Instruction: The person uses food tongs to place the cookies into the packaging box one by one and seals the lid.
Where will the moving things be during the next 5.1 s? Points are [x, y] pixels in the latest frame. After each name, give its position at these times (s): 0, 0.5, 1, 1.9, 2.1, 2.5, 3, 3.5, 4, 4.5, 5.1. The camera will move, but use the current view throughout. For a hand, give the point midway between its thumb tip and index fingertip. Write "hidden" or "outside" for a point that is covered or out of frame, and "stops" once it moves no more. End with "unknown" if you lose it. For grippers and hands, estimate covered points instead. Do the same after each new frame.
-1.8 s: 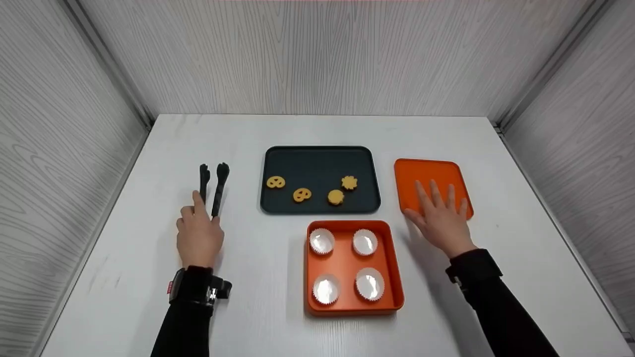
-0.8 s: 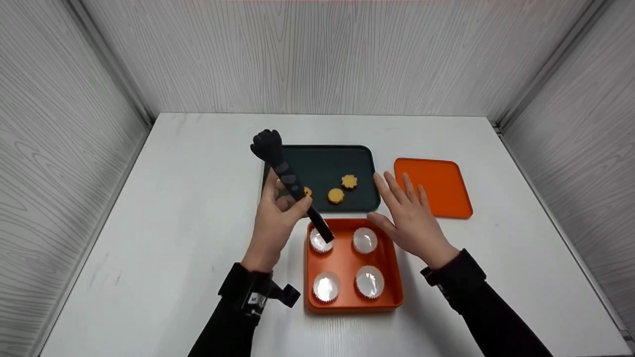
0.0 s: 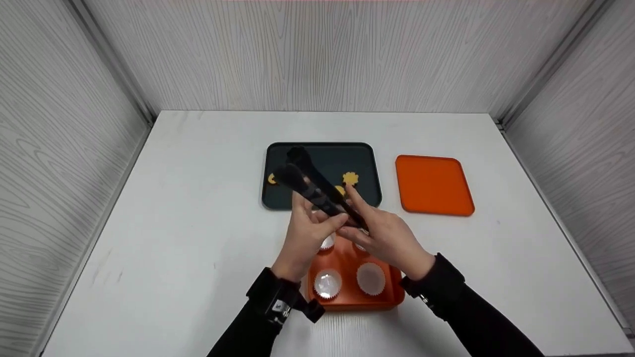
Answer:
black food tongs: [323, 195] [324, 201] [326, 206] [368, 186] [377, 188] [383, 192] [380, 192] [381, 188] [383, 183] [387, 184] [396, 208]
flower-shaped cookie: [350, 178] [350, 178] [350, 178] [350, 178] [350, 178] [350, 178] [350, 178] [352, 176] [354, 171] [356, 168] [358, 189]
left hand: [323, 187] [330, 195] [332, 200] [309, 236] stops
right hand: [339, 205] [340, 212] [341, 218] [379, 197] [389, 194] [395, 196] [389, 196] [390, 191] [392, 189] [395, 190] [411, 215]

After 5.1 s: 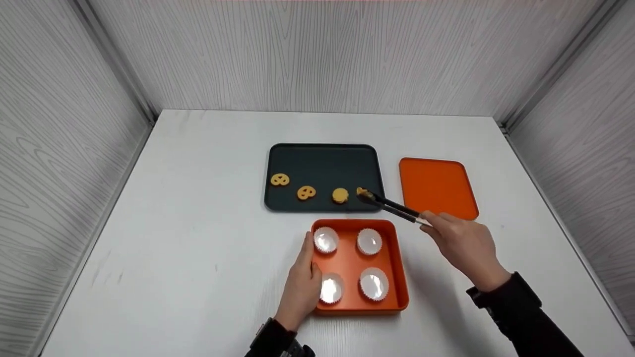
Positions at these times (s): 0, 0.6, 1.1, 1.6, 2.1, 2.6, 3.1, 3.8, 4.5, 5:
black food tongs: [401, 211] [408, 244] [401, 243] [402, 243] [408, 245] [409, 241] [404, 223] [381, 205] [376, 202] [376, 202]
flower-shaped cookie: [363, 192] [368, 235] [364, 236] [365, 240] stops
right hand: [416, 219] [431, 246] [420, 243] [420, 243] [426, 246] [430, 242] [423, 226] [398, 209] [384, 205] [385, 206]

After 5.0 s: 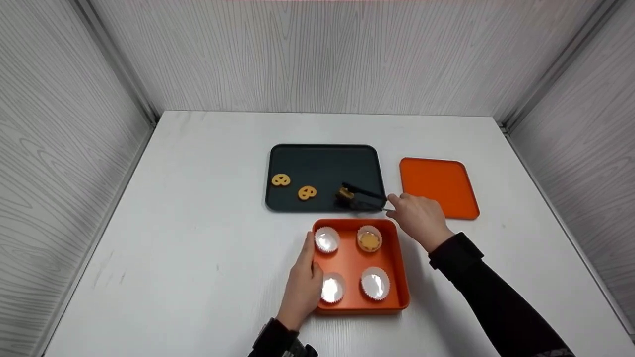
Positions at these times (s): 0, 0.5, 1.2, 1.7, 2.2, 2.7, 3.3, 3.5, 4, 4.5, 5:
black food tongs: [377, 201] [378, 200] [379, 201] [381, 204] [380, 215] [371, 233] [365, 242] [363, 242] [362, 242] [365, 242] [367, 245]
round cookie: [345, 193] [346, 190] [348, 188] [346, 188] [342, 197] [330, 218] [326, 233] [326, 233] [327, 236] stops
right hand: [386, 205] [388, 206] [388, 209] [390, 212] [390, 220] [385, 236] [378, 240] [376, 239] [377, 239] [380, 242] [385, 245]

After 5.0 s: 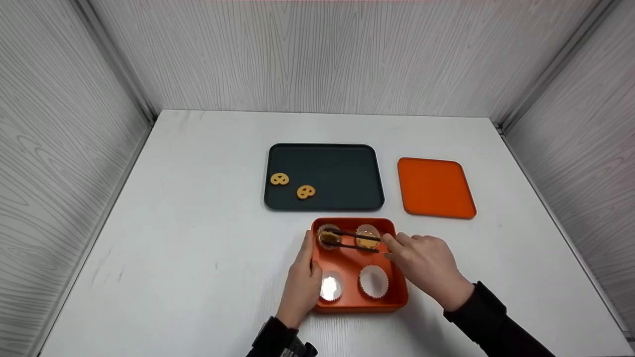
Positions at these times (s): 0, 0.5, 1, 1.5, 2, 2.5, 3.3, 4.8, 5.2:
black food tongs: [365, 243] [365, 243] [366, 242] [372, 234] [373, 222] [368, 211] [351, 201] [339, 191] [338, 188]
right hand: [383, 244] [383, 244] [385, 244] [387, 236] [391, 228] [384, 214] [363, 201] [352, 192] [351, 190]

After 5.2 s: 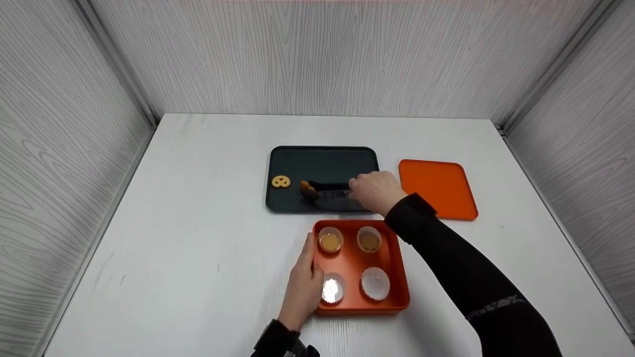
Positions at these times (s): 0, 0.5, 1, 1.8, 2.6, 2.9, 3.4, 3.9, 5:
black food tongs: [339, 190] [338, 189] [340, 190] [349, 195] [355, 199] [358, 200] [362, 206] [369, 212] [400, 235]
pretzel-shaped cookie: [306, 186] [304, 183] [304, 183] [313, 185] [316, 185] [318, 186] [320, 191] [325, 196] [353, 217]
right hand: [352, 192] [350, 192] [350, 194] [361, 199] [367, 203] [370, 204] [375, 211] [385, 218] [420, 242]

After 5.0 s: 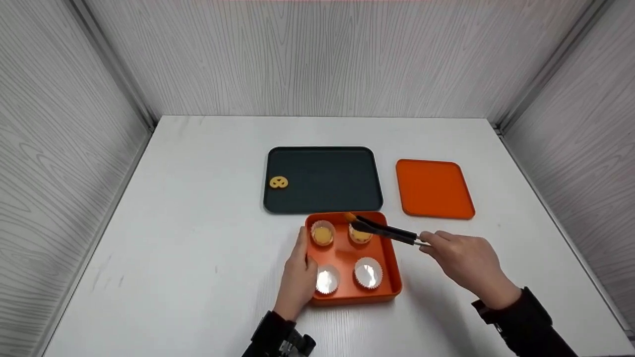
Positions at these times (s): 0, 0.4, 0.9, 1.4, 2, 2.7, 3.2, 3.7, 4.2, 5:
black food tongs: [397, 234] [403, 247] [409, 258] [409, 265] [405, 261] [403, 258] [408, 255] [405, 249] [398, 229] [367, 201]
pretzel-shaped cookie: [350, 217] [354, 233] [359, 248] [360, 259] [360, 257] [364, 256] stops
right hand: [417, 241] [423, 252] [432, 260] [438, 267] [432, 262] [425, 257] [430, 256] [426, 249] [420, 232] [386, 203]

